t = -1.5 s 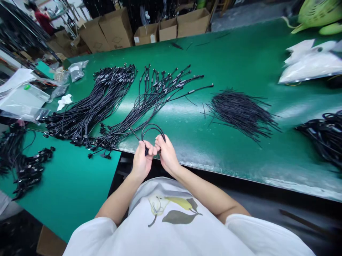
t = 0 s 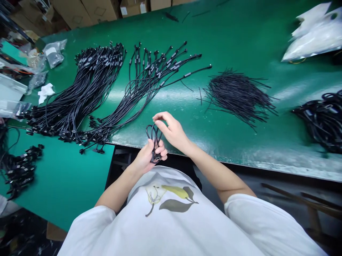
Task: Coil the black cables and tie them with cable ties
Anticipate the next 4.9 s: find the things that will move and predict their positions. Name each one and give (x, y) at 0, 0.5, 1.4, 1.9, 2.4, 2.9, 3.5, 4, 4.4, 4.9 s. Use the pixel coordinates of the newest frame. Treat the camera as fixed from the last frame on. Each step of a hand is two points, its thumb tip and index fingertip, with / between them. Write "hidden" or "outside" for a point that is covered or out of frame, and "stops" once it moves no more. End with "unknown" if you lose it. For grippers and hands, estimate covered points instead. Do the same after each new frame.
black cable: (155, 143) (146, 135) (163, 147) (157, 140) (133, 126) (160, 141) (157, 146) (164, 151) (171, 147) (175, 158)
left hand: (150, 132)/(160, 143) (142, 127)/(151, 131) (151, 145)/(154, 144) (134, 137)/(137, 135) (104, 127)/(112, 120) (155, 147)/(160, 153) (164, 155)/(162, 162) (163, 149)/(171, 161) (175, 151)/(175, 155) (178, 162)/(175, 167)
right hand: (156, 122)/(155, 120) (150, 147)/(144, 142) (166, 133)/(162, 136) (180, 152)/(179, 155) (185, 134)/(177, 128) (163, 141)/(164, 139) (160, 129)/(154, 137) (164, 125)/(159, 134) (173, 122)/(169, 130) (176, 164)/(177, 159)

